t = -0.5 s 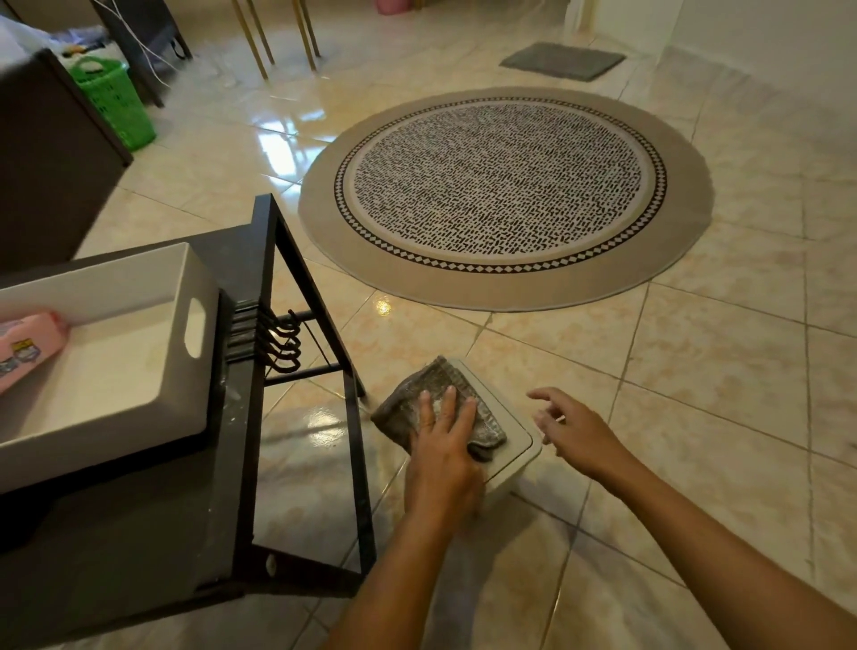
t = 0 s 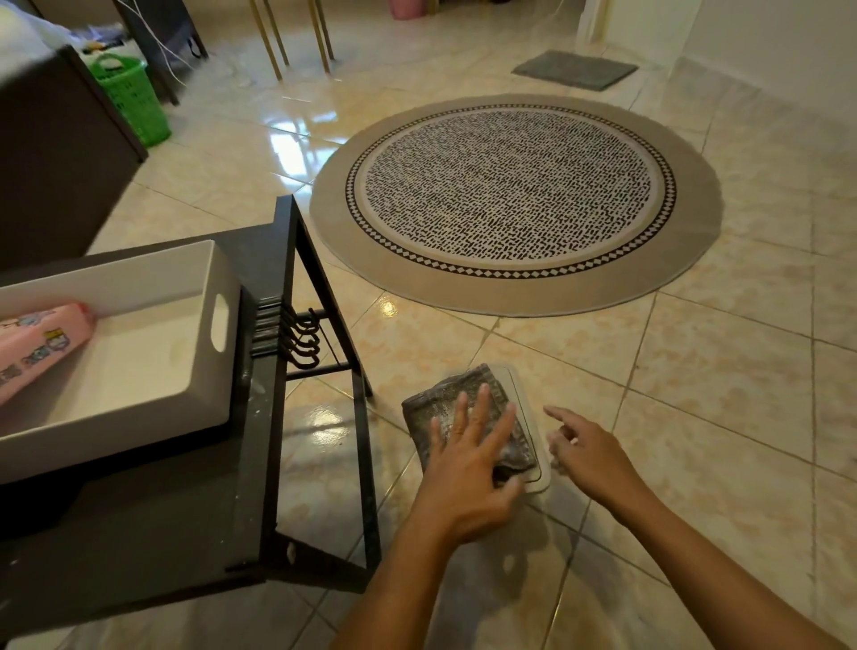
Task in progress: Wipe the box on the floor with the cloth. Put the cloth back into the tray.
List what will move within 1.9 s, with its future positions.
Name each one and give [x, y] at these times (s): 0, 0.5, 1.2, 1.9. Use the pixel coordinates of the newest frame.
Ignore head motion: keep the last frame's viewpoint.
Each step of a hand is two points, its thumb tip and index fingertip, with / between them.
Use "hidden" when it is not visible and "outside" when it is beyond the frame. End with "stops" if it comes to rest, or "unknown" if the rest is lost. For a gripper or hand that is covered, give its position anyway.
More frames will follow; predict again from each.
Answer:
grey folded cloth: [466, 421] [469, 434] [242, 161] [74, 331]
left hand: [523, 467]/[510, 394] [438, 432]/[431, 419] [55, 53]/outside outside
right hand: [549, 428]/[541, 404] [500, 424]/[513, 423] [352, 165]/[360, 77] [126, 307]/[104, 269]

